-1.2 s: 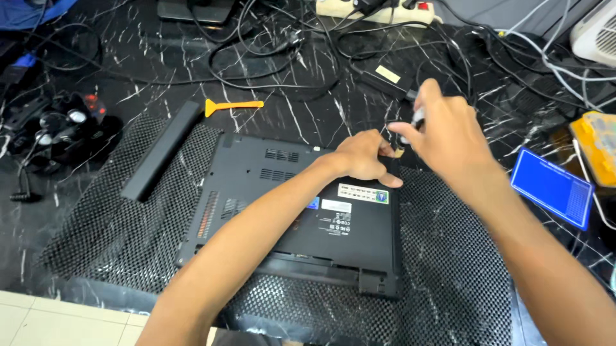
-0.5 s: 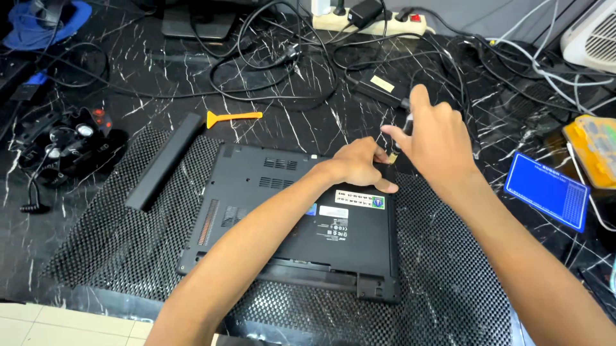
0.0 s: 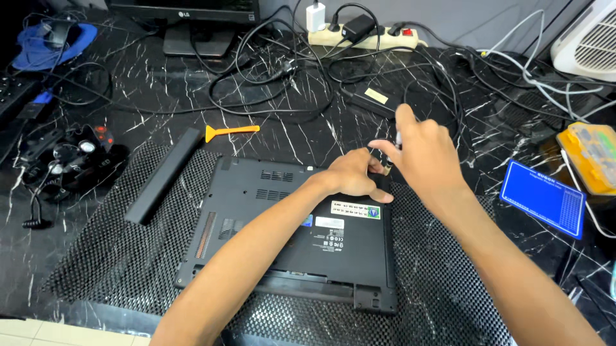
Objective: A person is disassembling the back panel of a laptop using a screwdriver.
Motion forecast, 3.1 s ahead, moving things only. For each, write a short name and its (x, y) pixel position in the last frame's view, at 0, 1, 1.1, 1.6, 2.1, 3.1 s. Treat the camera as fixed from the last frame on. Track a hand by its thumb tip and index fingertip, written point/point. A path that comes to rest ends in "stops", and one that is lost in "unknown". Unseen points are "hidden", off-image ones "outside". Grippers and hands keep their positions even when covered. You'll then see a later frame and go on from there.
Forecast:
right hand: (381, 148)/(404, 135) (390, 152)/(403, 135) (386, 150)/(408, 132) (389, 144)/(407, 133) (392, 145)/(410, 131) (395, 156)/(400, 133)

